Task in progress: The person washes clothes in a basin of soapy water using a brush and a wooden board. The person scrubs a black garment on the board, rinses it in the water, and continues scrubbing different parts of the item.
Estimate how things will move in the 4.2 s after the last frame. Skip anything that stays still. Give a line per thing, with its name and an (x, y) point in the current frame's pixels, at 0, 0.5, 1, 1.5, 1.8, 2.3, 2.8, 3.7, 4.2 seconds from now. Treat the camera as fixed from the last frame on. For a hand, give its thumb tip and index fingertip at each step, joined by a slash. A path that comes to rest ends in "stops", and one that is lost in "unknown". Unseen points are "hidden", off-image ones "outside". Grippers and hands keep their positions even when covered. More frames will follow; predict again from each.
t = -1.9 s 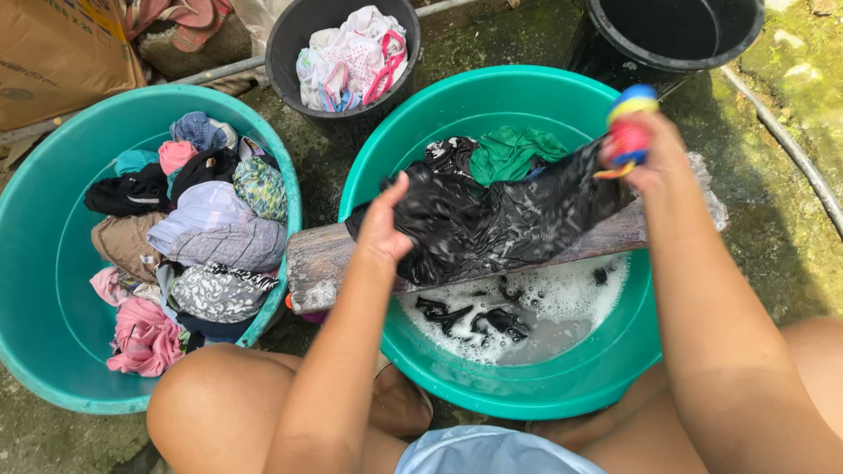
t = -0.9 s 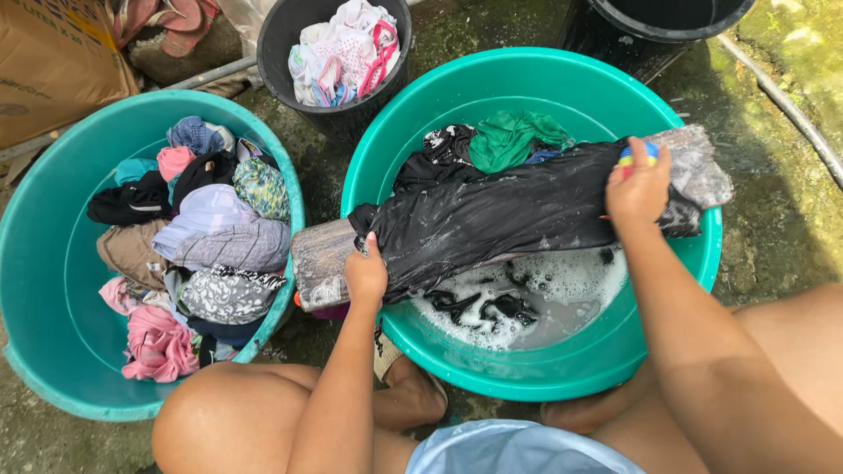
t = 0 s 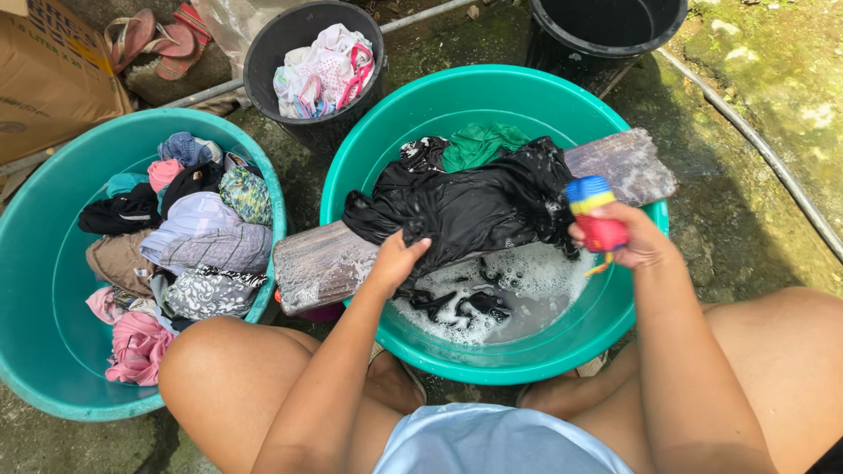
black garment: (461, 211) (529, 332) (490, 278) (453, 255) (461, 245) (464, 232) (457, 236) (492, 220) (492, 221)
multicolored scrub brush: (597, 215) (614, 272) (635, 208) (493, 169) (524, 189) (526, 155) (579, 184) (415, 259) (401, 257)
left hand: (430, 240)/(429, 231) (479, 293)/(471, 296) (357, 236)/(427, 242) (360, 253)/(365, 263) (349, 255)/(347, 268) (354, 253)/(359, 268) (356, 245)/(349, 268) (330, 244)/(336, 256) (337, 241)/(344, 255)
right hand: (594, 211)/(577, 205) (599, 267)/(603, 274) (630, 195)/(628, 200) (480, 186)/(504, 154) (517, 208)/(502, 186) (512, 171)/(509, 161) (561, 191)/(559, 165) (435, 282)/(406, 262) (409, 278)/(389, 250)

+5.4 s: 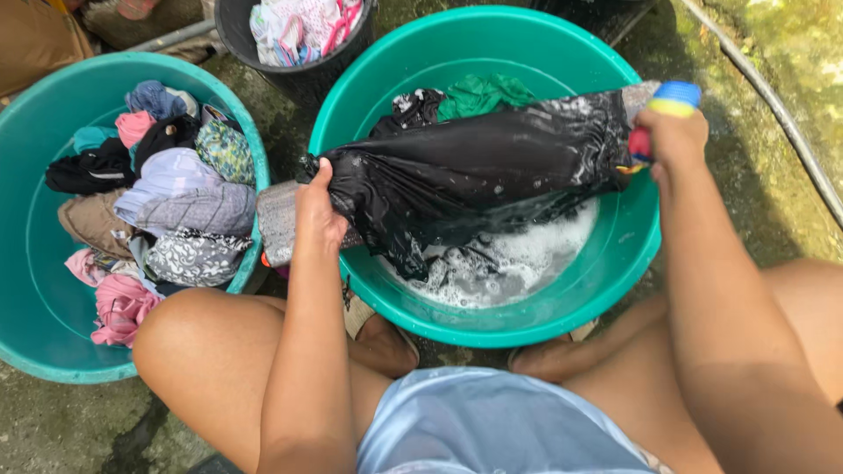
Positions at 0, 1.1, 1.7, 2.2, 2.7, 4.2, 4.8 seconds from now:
black garment: (468, 171) (491, 180) (490, 176) (487, 179) (479, 176) (492, 171) (532, 157)
multicolored scrub brush: (664, 116) (568, 283) (391, 216) (389, 187) (607, 177) (410, 215) (511, 297)
left hand: (334, 161)/(342, 156) (370, 198)/(366, 189) (357, 194)/(365, 206) (364, 207)/(368, 217) (385, 182)/(385, 186) (354, 194)/(356, 201) (457, 138)/(480, 151)
right hand: (630, 126)/(645, 123) (566, 291)/(569, 271) (404, 233)/(374, 209) (402, 205)/(383, 183) (587, 186)/(614, 171) (421, 214)/(421, 183) (494, 197)/(508, 154)

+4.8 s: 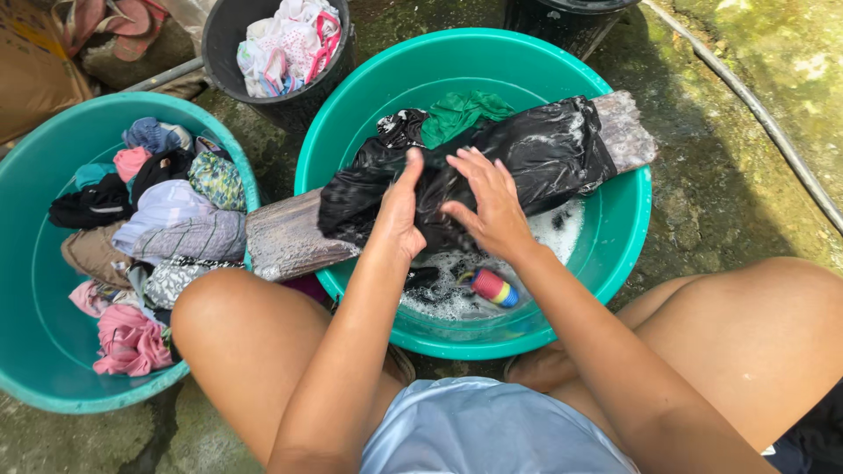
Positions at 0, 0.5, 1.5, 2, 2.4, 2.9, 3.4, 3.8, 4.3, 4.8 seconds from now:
black garment: (481, 169) (434, 199) (364, 210) (399, 201) (417, 202) (397, 235) (430, 173) (418, 211) (415, 196) (434, 196)
left hand: (410, 155)/(436, 166) (416, 166)/(445, 177) (427, 195)/(429, 214) (369, 134)/(379, 128) (415, 208)/(394, 184) (468, 265)/(487, 255) (322, 122)/(341, 125) (416, 195)/(429, 183) (434, 170)/(447, 181) (318, 125)/(364, 127)
right hand: (451, 209)/(459, 167) (421, 223)/(427, 211) (412, 233)/(426, 197) (442, 215)/(448, 212) (519, 135)/(522, 139) (435, 205)/(424, 207) (609, 115)/(563, 113) (420, 189)/(448, 94) (404, 132)/(420, 139) (541, 76)/(553, 103)

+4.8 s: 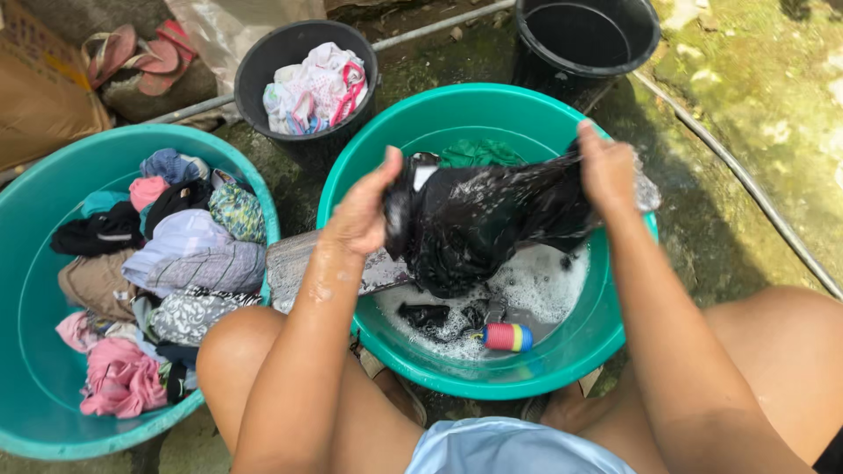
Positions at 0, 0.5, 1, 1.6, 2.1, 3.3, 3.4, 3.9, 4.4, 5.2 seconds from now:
black garment: (487, 217) (453, 209) (467, 249) (508, 177) (491, 192) (476, 210) (467, 215) (469, 220) (470, 219) (478, 216)
multicolored scrub brush: (507, 337) (507, 337) (507, 337) (507, 337) (507, 337) (507, 337) (507, 337) (491, 343) (522, 341) (448, 203)
left hand: (391, 148)/(424, 153) (421, 158)/(434, 150) (460, 176)/(477, 194) (447, 160)/(444, 162) (410, 164)/(452, 169) (381, 222)/(369, 226) (373, 240)/(364, 245) (370, 261)/(356, 271) (356, 254)/(355, 265) (358, 248)/(352, 262)
right hand: (582, 116)/(588, 140) (467, 206)/(471, 187) (414, 201)/(434, 218) (577, 77)/(592, 65) (417, 210)/(425, 212) (568, 184)/(583, 192) (562, 231)/(566, 247) (482, 367)/(486, 333) (509, 357)/(505, 357) (441, 215)/(447, 201)

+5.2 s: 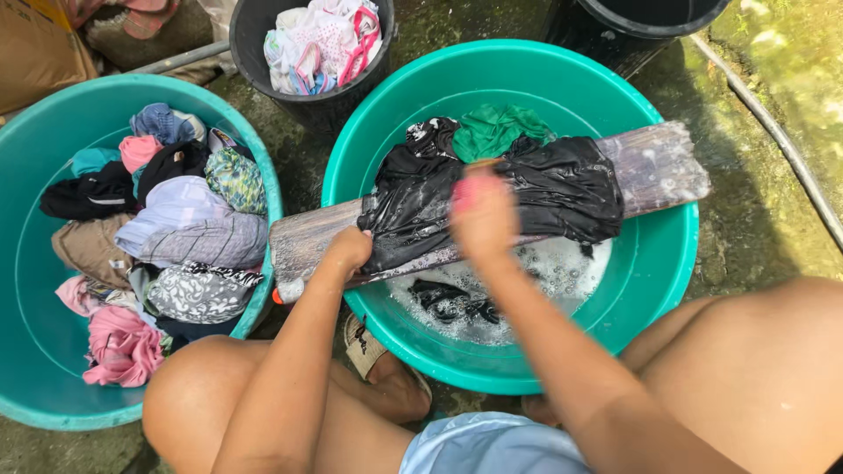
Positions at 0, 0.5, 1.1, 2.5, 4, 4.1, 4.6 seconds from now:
black garment: (501, 200) (497, 192) (478, 204) (506, 118) (485, 199) (514, 193) (487, 196)
multicolored scrub brush: (474, 198) (622, 218) (634, 113) (818, 87) (562, 142) (446, 185) (608, 147)
left hand: (369, 229)/(363, 243) (402, 179)/(409, 171) (357, 216)/(350, 211) (301, 83)/(307, 66) (350, 237)/(336, 242) (353, 237)/(340, 241) (352, 194)/(350, 195)
right hand: (463, 204)/(471, 188) (599, 201)/(611, 197) (593, 101)/(611, 93) (768, 71)/(772, 64) (547, 148)/(554, 140) (443, 198)/(436, 183) (581, 158)/(618, 136)

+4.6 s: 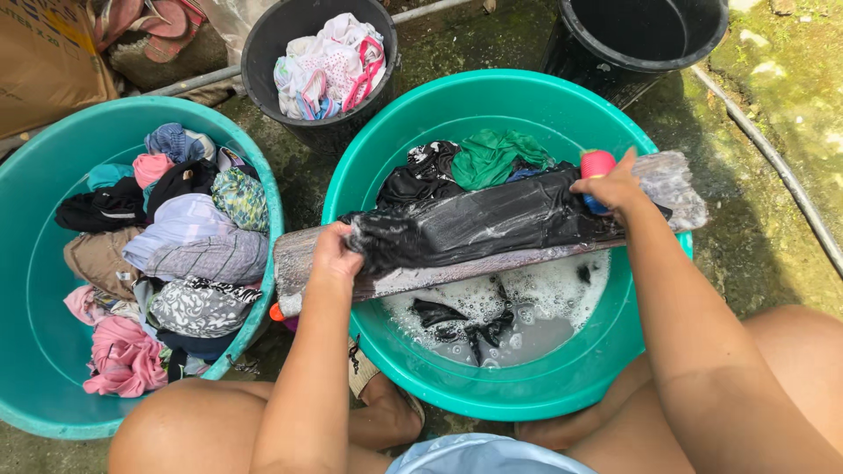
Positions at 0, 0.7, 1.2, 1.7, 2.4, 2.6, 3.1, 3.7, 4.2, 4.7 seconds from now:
black garment: (481, 221) (489, 239) (488, 247) (488, 238) (475, 242) (497, 236) (486, 237) (476, 208) (464, 233) (468, 231)
multicolored scrub brush: (597, 178) (629, 291) (492, 368) (420, 260) (566, 200) (389, 282) (573, 201) (637, 226) (557, 201) (549, 180)
left hand: (348, 218)/(346, 219) (338, 252)/(333, 273) (326, 269)/(327, 268) (327, 258)/(332, 262) (332, 254)/(345, 275) (336, 254)/(346, 271) (356, 223)/(366, 222) (341, 240)/(342, 243) (331, 265)/(339, 270) (343, 261)/(339, 255)
right hand: (574, 186)/(611, 165) (619, 291)/(607, 283) (491, 388)/(480, 379) (439, 283)/(402, 267) (545, 211)/(548, 190) (407, 306)/(391, 284) (555, 199)/(562, 201) (622, 223)/(664, 198) (548, 222)/(538, 184) (537, 208)/(541, 162)

